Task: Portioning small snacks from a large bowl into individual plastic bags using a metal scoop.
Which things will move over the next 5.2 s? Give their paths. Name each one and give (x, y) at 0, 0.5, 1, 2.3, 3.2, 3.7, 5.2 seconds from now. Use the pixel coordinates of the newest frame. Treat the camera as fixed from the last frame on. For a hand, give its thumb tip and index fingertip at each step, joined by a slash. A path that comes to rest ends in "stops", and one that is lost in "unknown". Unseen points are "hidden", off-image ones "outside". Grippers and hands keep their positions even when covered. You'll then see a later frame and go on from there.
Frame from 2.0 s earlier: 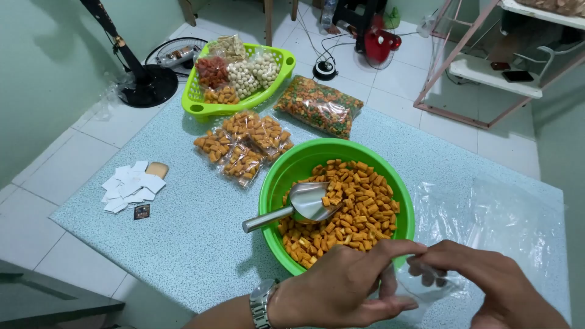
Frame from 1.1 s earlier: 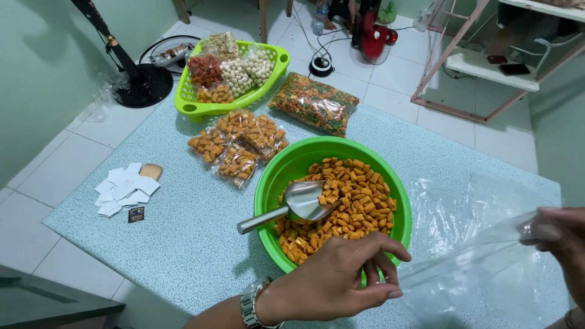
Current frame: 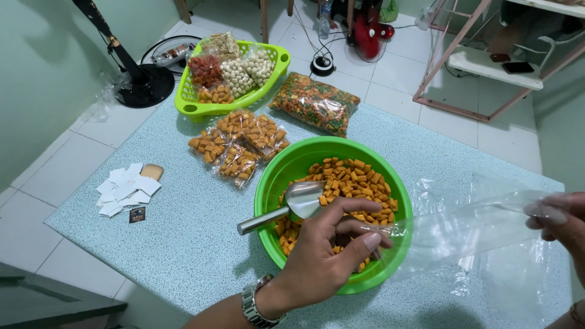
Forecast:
right hand: (538, 210)/(538, 196) (538, 214)/(526, 201) (526, 214)/(520, 200) (517, 218)/(508, 205) (518, 220)/(506, 207) (514, 221)/(504, 208) (513, 221)/(497, 210)

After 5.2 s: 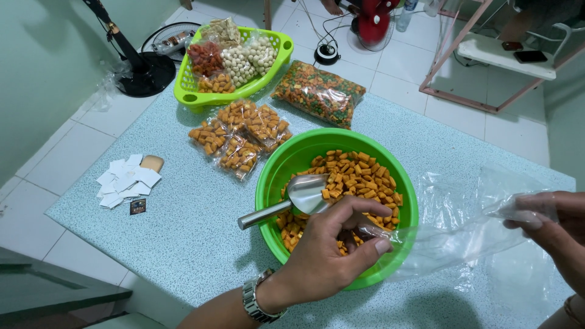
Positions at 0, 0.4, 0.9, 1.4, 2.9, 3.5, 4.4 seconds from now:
small clear plastic bag: (460, 238) (459, 238) (459, 239) (459, 239) (388, 231) (392, 242) (388, 245)
left hand: (387, 244)/(387, 215) (388, 244)/(388, 216) (387, 245)/(389, 216) (388, 244)/(388, 216) (384, 245)/(366, 241) (380, 236)/(372, 222) (366, 245)/(344, 214)
right hand: (523, 218)/(506, 206) (520, 218)/(504, 208) (517, 217)/(502, 209) (514, 217)/(500, 212) (427, 223)/(421, 197) (399, 261)/(378, 244) (407, 269)/(386, 259)

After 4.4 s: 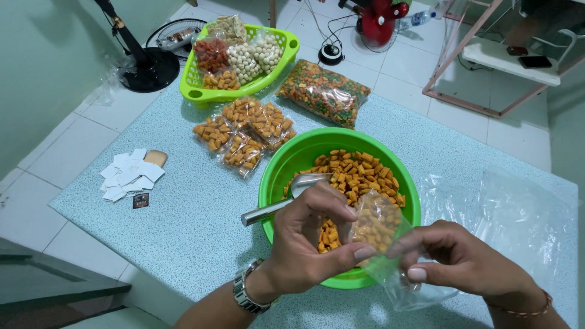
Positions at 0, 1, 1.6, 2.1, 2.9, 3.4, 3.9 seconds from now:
small clear plastic bag: (391, 249) (393, 285) (398, 288) (398, 299) (409, 311) (405, 307) (411, 285)
left hand: (370, 249)/(349, 217) (398, 297)/(400, 256) (401, 297)/(397, 250) (393, 322)/(420, 285) (387, 328)/(427, 307) (384, 322)/(425, 296) (393, 284)/(411, 250)
right hand: (408, 273)/(388, 262) (424, 285)/(374, 229) (411, 291)/(391, 269) (403, 298)/(392, 294) (442, 321)/(430, 323) (433, 317)/(422, 309) (431, 267)/(385, 227)

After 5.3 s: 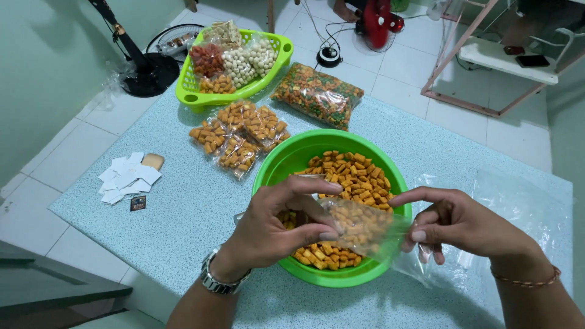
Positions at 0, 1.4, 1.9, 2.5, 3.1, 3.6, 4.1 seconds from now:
small clear plastic bag: (379, 234) (388, 252) (379, 203) (406, 197) stops
metal scoop: (302, 186) (302, 186) (302, 186) (299, 196) (327, 231) (322, 212) (332, 220)
left hand: (335, 236)/(336, 191) (361, 241)/(377, 180) (323, 202)/(318, 156) (265, 192)/(277, 178) (341, 246)/(285, 240) (329, 228)/(284, 236) (342, 239)/(295, 247)
right hand: (413, 236)/(388, 206) (374, 264)/(334, 210) (402, 236)/(358, 179) (417, 224)/(397, 158) (411, 224)/(388, 162) (407, 227)/(384, 169) (407, 228)/(384, 169)

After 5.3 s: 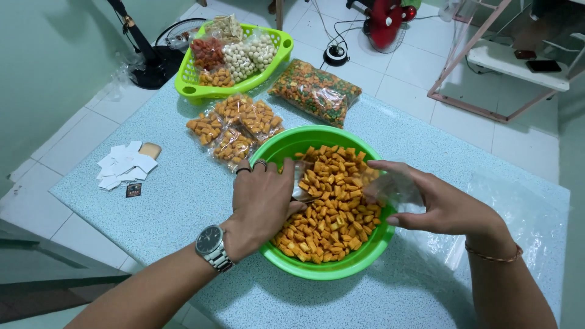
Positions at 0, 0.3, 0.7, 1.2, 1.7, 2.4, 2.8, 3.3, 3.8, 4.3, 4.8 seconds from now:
small clear plastic bag: (391, 190) (372, 187) (371, 182) (370, 184) (359, 207) (358, 209) (355, 213) (357, 213) (354, 209) (352, 215) (347, 226)
metal scoop: (298, 185) (299, 183) (300, 180) (283, 180) (261, 192) (291, 205) (300, 207) (306, 203) (304, 195) (297, 191) (301, 187)
left hand: (307, 210)/(287, 162) (309, 207)/(290, 163) (309, 206)/(286, 165) (291, 211)/(268, 167) (268, 229)/(252, 175) (290, 245)/(282, 181) (297, 245)/(294, 191) (302, 237)/(301, 185) (297, 231)/(295, 176) (289, 224)/(296, 166) (280, 221)/(308, 162)
right hand: (389, 221)/(367, 167) (387, 205)/(359, 162) (383, 197)/(361, 158) (374, 198)/(367, 150) (362, 218)/(351, 160) (350, 235)/(340, 170) (345, 235)/(335, 174) (344, 235)/(349, 180) (343, 234)/(346, 192) (349, 228)/(340, 182) (344, 224)/(331, 184)

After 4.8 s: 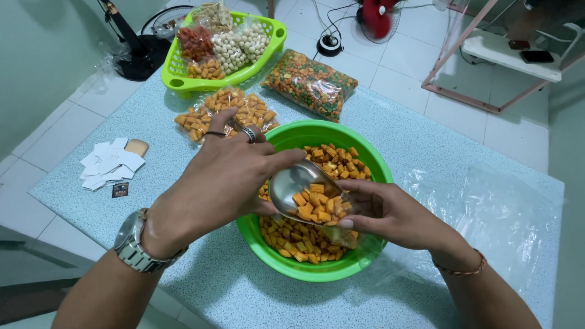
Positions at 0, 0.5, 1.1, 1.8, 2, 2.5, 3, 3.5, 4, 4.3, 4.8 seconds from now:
small clear plastic bag: (346, 227) (348, 225) (347, 225) (350, 223) (348, 221) (352, 227) (351, 229) (354, 219) (354, 217) (360, 222) (340, 198)
metal scoop: (297, 187) (301, 170) (303, 173) (300, 168) (298, 167) (295, 170) (281, 175) (271, 168) (282, 181) (286, 179) (295, 194)
left hand: (276, 223)/(305, 161) (278, 199)/(312, 144) (290, 211)/(320, 142) (291, 201)/(313, 131) (289, 201)/(313, 135) (287, 209)/(303, 136) (276, 213)/(289, 139) (269, 205)/(271, 132) (284, 208)/(278, 156) (307, 205)/(287, 152) (327, 147)/(322, 151)
right hand: (342, 225)/(328, 183) (352, 220)/(329, 168) (349, 216)/(327, 176) (352, 212)/(333, 174) (352, 216)/(331, 178) (352, 213)/(336, 181) (352, 207)/(333, 190) (361, 188)/(337, 188) (380, 186)/(358, 183) (383, 179)/(362, 173) (351, 242)/(328, 187)

